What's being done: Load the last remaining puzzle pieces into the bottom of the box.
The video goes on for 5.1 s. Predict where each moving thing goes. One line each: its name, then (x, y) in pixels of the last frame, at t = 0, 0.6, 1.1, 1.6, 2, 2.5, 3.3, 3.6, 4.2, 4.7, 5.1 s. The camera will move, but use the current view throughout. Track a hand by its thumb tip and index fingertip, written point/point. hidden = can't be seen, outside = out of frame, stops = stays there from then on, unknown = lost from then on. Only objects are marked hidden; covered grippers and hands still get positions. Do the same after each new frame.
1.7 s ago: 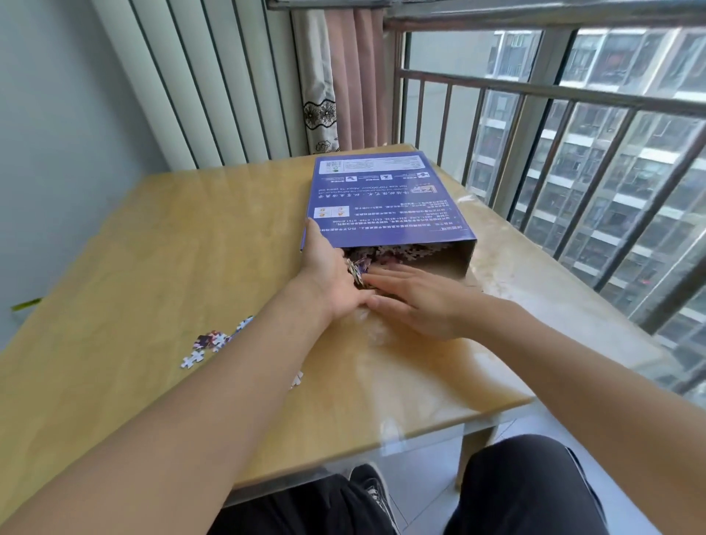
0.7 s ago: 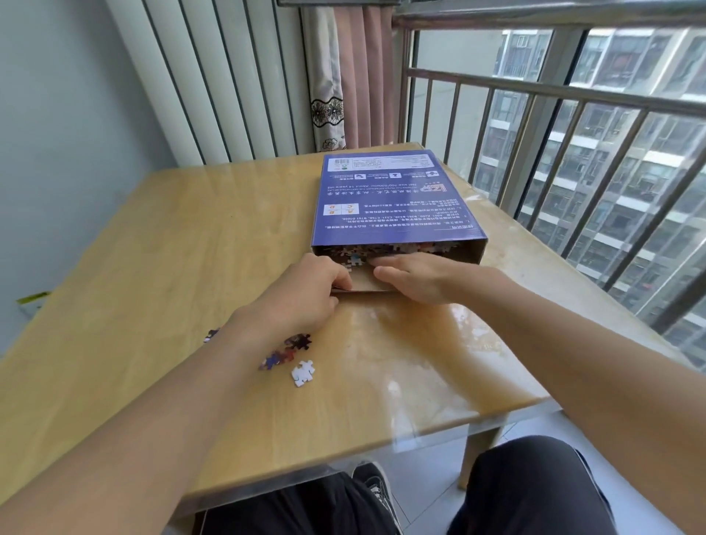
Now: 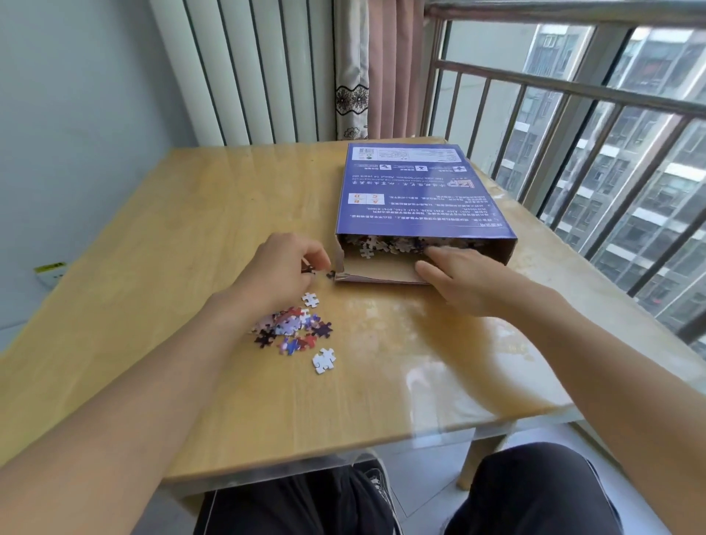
handful of colorful puzzle pieces: (291, 328) (291, 328) (291, 328) (291, 328) (291, 328) (286, 321) (291, 321) (239, 301) (227, 306) (235, 298) (228, 303)
left hand: (308, 274)/(327, 267) (254, 266)/(258, 254) (235, 261)/(250, 260) (219, 258)/(239, 256) (226, 266)/(264, 271) (186, 287)/(221, 284) (216, 281)/(253, 277) (207, 288)/(236, 272) (190, 290)/(221, 277) (201, 284)/(231, 270) (202, 288)/(229, 273)
right hand: (418, 263)/(434, 279) (331, 276)/(342, 278) (324, 289)/(328, 281) (321, 300)/(321, 294) (243, 268)/(254, 250) (286, 339)/(268, 318) (276, 313)/(274, 295) (237, 282)/(243, 251) (276, 338)/(279, 319) (215, 293)/(226, 274) (311, 386)/(286, 339)

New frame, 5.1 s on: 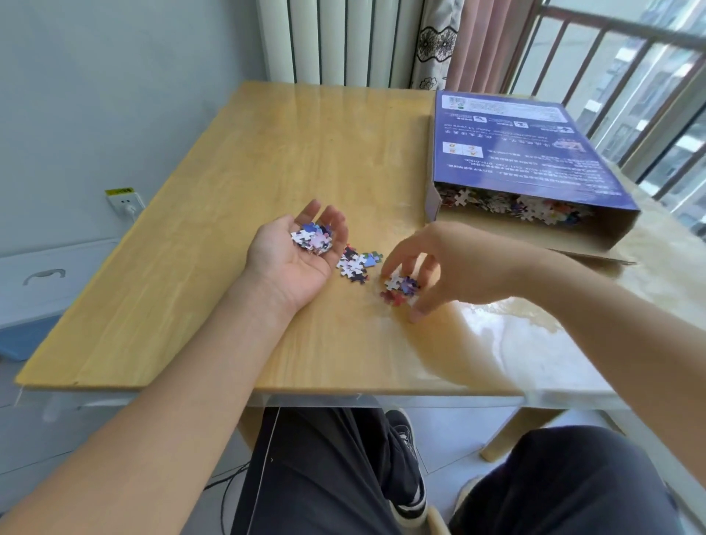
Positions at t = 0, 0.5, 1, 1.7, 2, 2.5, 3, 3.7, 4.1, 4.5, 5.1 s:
handful of colorful puzzle pieces: (312, 238) (330, 239) (335, 239) (342, 253) (346, 253) (337, 254) (345, 254) (349, 255) (350, 256) (351, 259) (303, 253)
left hand: (295, 217)/(326, 205) (318, 213)/(348, 204) (323, 213)/(355, 205) (330, 231)/(361, 220) (334, 230)/(365, 221) (323, 230)/(354, 221) (332, 231)/(364, 221) (337, 229)/(367, 221) (336, 231)/(367, 223) (337, 233)/(369, 225) (288, 233)/(314, 217)
right hand: (406, 328)/(379, 279) (407, 311)/(396, 281) (417, 302)/(405, 270) (416, 322)/(419, 298) (418, 320)/(422, 301) (414, 330)/(419, 303) (419, 323)/(414, 297) (421, 320)/(411, 301) (425, 323)/(413, 300) (427, 320)/(415, 306) (358, 253)/(355, 225)

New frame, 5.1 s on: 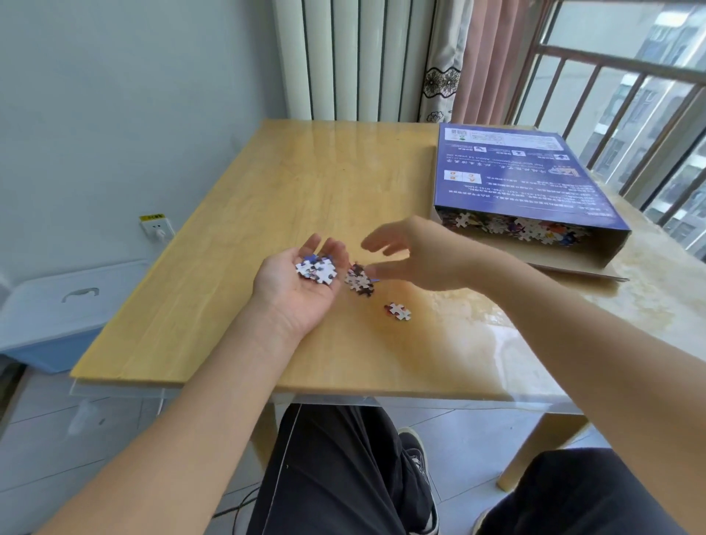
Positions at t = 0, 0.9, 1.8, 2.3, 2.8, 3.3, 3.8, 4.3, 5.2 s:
handful of colorful puzzle pieces: (317, 269) (322, 269) (338, 270) (341, 268) (346, 266) (352, 259) (348, 259) (340, 265) (349, 267)
left hand: (304, 251)/(326, 237) (306, 247)/(333, 237) (325, 254)/(349, 242) (328, 250)/(352, 238) (333, 248)/(358, 236) (339, 243)/(363, 230) (337, 244)/(359, 229) (328, 248)/(349, 235) (336, 251)/(359, 240)
right hand: (365, 269)/(363, 244) (379, 310)/(361, 288) (393, 309)/(394, 284) (392, 303)/(395, 286) (394, 303)/(389, 289) (392, 301)/(388, 288) (391, 306)/(388, 288) (393, 308)/(386, 289) (377, 243)/(381, 221)

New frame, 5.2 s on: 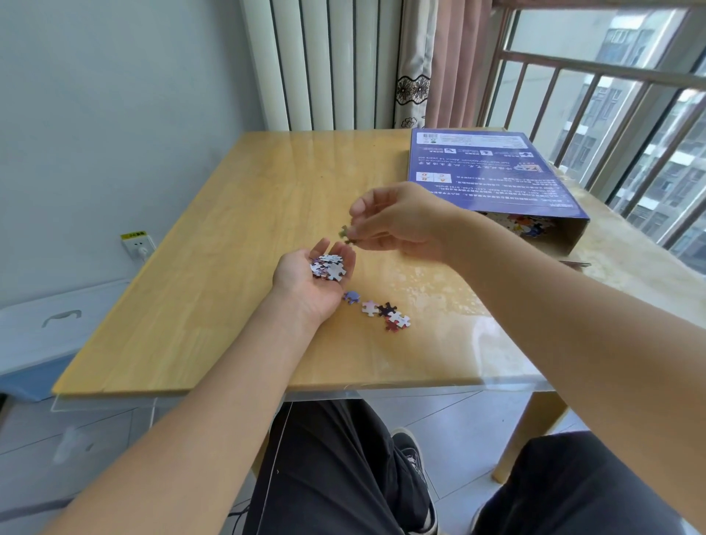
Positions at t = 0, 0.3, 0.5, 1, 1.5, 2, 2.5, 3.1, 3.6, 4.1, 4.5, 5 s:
handful of colorful puzzle pieces: (328, 268) (312, 268) (306, 270) (304, 272) (303, 273) (322, 276) (328, 277) (332, 278) (317, 277) (321, 276) stops
left hand: (314, 254)/(335, 241) (303, 256)/(320, 241) (293, 257)/(311, 242) (290, 259)/(309, 244) (290, 261)/(309, 246) (313, 263)/(330, 249) (315, 260)/(337, 248) (320, 262)/(344, 251) (310, 263)/(326, 249) stops
right hand: (352, 242)/(353, 221) (365, 296)/(364, 278) (343, 307)/(353, 288) (344, 302)/(344, 286) (342, 255)/(346, 235) (403, 343)/(394, 307) (391, 332)/(384, 304) (379, 285)/(384, 270) (377, 306)/(383, 286) (374, 317)/(377, 297) (375, 316)/(379, 301) (380, 304)/(376, 288)

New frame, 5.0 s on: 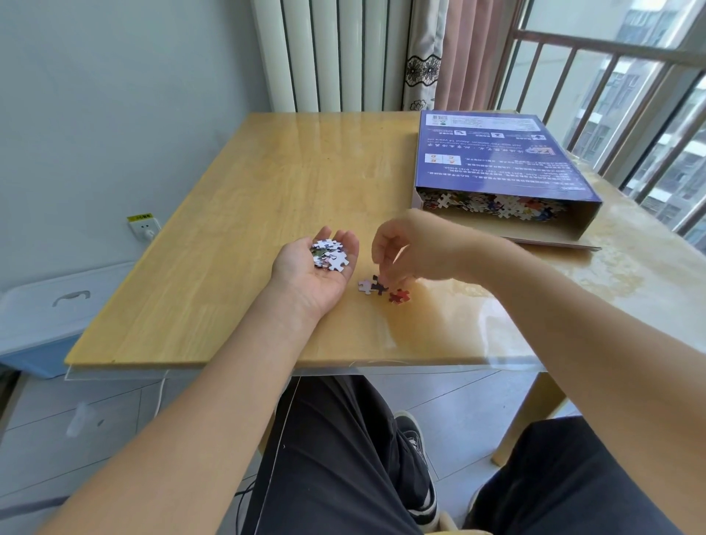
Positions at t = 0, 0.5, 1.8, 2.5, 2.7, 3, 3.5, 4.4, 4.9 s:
handful of colorful puzzle pieces: (330, 255) (325, 256) (320, 256) (318, 254) (320, 254) (317, 255) (339, 254) (346, 252) (358, 253)
left hand: (316, 239)/(337, 227) (312, 240)/(331, 228) (305, 242)/(326, 229) (303, 239)/(325, 227) (303, 238)/(327, 226) (300, 239)/(324, 227) (323, 242)/(345, 227) (333, 237)/(354, 224) (343, 237)/(367, 225)
right hand: (387, 284)/(383, 268) (372, 305)/(378, 284) (356, 297)/(365, 280) (358, 301)/(373, 280) (359, 301)/(375, 280) (356, 301)/(371, 275) (378, 238)/(389, 228) (390, 304)/(407, 289) (387, 305)/(407, 287)

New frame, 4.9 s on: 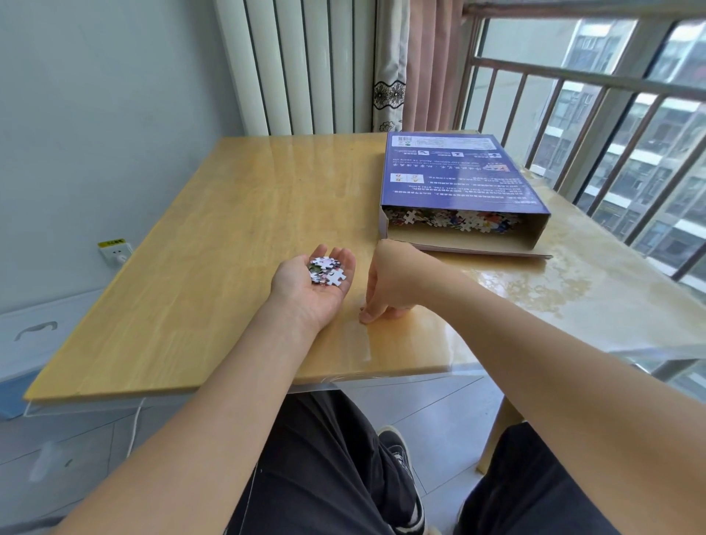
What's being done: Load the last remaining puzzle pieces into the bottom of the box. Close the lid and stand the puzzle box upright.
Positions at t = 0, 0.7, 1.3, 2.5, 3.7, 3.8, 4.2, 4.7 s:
handful of colorful puzzle pieces: (327, 271) (320, 274) (323, 277) (345, 273) (436, 228) (438, 224) stops
red puzzle piece: (363, 312) (363, 312) (375, 329) hidden hidden hidden hidden hidden
left hand: (312, 257)/(334, 244) (304, 257)/(327, 246) (307, 261)/(331, 250) (328, 261)/(350, 246) (414, 240)/(424, 216) (429, 236)/(434, 212) (430, 251)/(433, 243) (422, 243)/(425, 237)
right hand: (356, 320)/(376, 302) (360, 320)/(371, 305) (369, 338)/(371, 314) (355, 245)/(357, 231) (447, 246)/(434, 239) (450, 236)/(439, 233) (462, 245)/(446, 246) (533, 253)/(509, 251)

